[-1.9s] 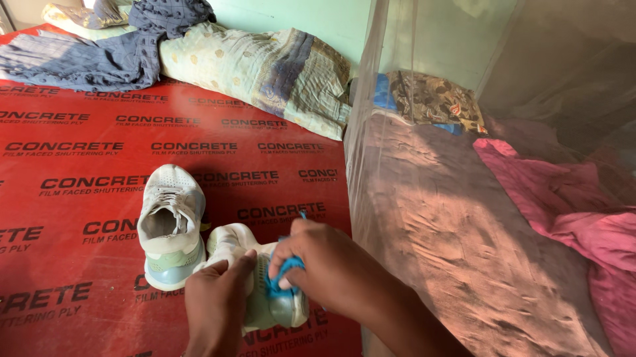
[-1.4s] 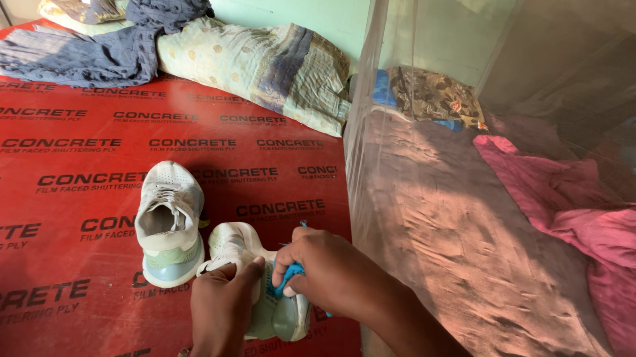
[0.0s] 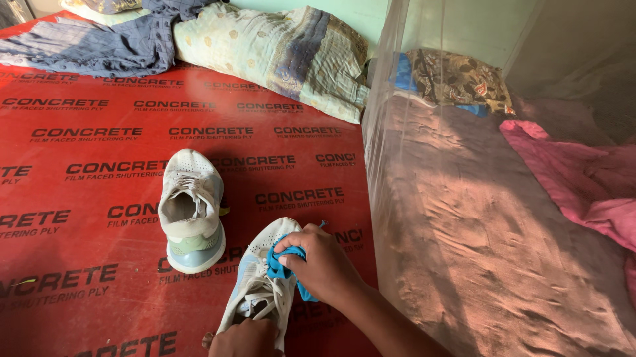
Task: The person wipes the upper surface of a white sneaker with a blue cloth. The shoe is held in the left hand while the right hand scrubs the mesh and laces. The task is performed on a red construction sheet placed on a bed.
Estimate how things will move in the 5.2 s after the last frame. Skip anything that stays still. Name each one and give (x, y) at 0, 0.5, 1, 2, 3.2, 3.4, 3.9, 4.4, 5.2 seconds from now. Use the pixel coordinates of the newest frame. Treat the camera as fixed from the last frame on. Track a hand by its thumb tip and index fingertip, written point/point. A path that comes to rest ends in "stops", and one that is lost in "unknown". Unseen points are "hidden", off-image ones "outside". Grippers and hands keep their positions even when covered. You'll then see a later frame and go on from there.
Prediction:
blue cloth: (285, 264) (279, 261) (273, 256) (266, 250) (259, 252) (270, 254) (249, 263) (252, 252) (257, 255)
left hand: outside/(271, 338) (283, 314)/(277, 313) (252, 320)/(245, 284) (237, 297)/(246, 281) (257, 282)/(238, 279) (255, 290)/(243, 282) (254, 299)/(248, 281) (253, 300)/(249, 280) (246, 285)/(244, 271)
right hand: (284, 260)/(278, 252) (276, 262)/(275, 247) (273, 258)/(270, 243) (283, 254)/(266, 253) (273, 259)/(258, 252) (282, 249)/(264, 236) (258, 271)/(257, 257) (265, 261)/(257, 248) (262, 267)/(263, 255)

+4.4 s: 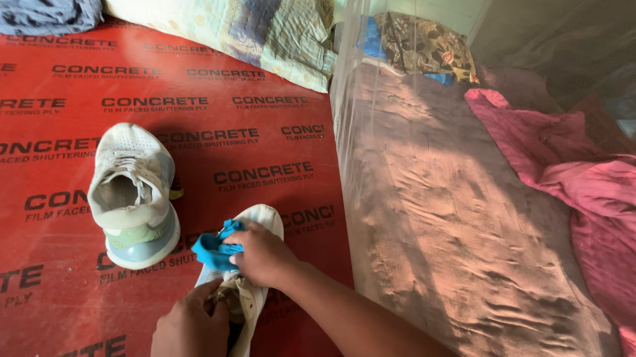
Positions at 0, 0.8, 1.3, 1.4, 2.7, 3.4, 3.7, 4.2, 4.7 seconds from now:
blue cloth: (219, 248) (224, 250) (243, 245) (240, 252) (234, 263) (239, 229) (226, 269) (210, 242) (232, 225)
left hand: (221, 302)/(216, 280) (212, 287)/(209, 271) (218, 289)/(212, 272) (220, 291)/(211, 274) (222, 300)/(210, 273) (223, 301)/(217, 286) (224, 302)/(217, 286) (215, 289)/(210, 278) (214, 289)/(209, 276)
right hand: (234, 257)/(224, 243) (231, 264)/(232, 250) (262, 241)/(248, 221) (262, 257)/(243, 245) (246, 277)/(226, 243) (253, 229)/(247, 219) (246, 266)/(212, 272) (209, 268)/(200, 255) (240, 233)/(229, 221)

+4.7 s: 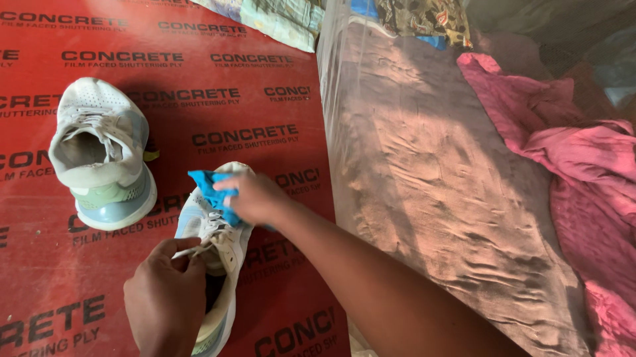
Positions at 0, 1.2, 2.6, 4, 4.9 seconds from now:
white sneaker: (216, 248) (217, 251) (221, 251) (221, 252) (218, 266)
blue cloth: (216, 191) (236, 233) (208, 228) (216, 217) (215, 236)
right hand: (225, 199)/(212, 188) (227, 226)/(218, 203) (212, 231)/(198, 209) (213, 233)/(219, 214) (210, 263)/(214, 235)

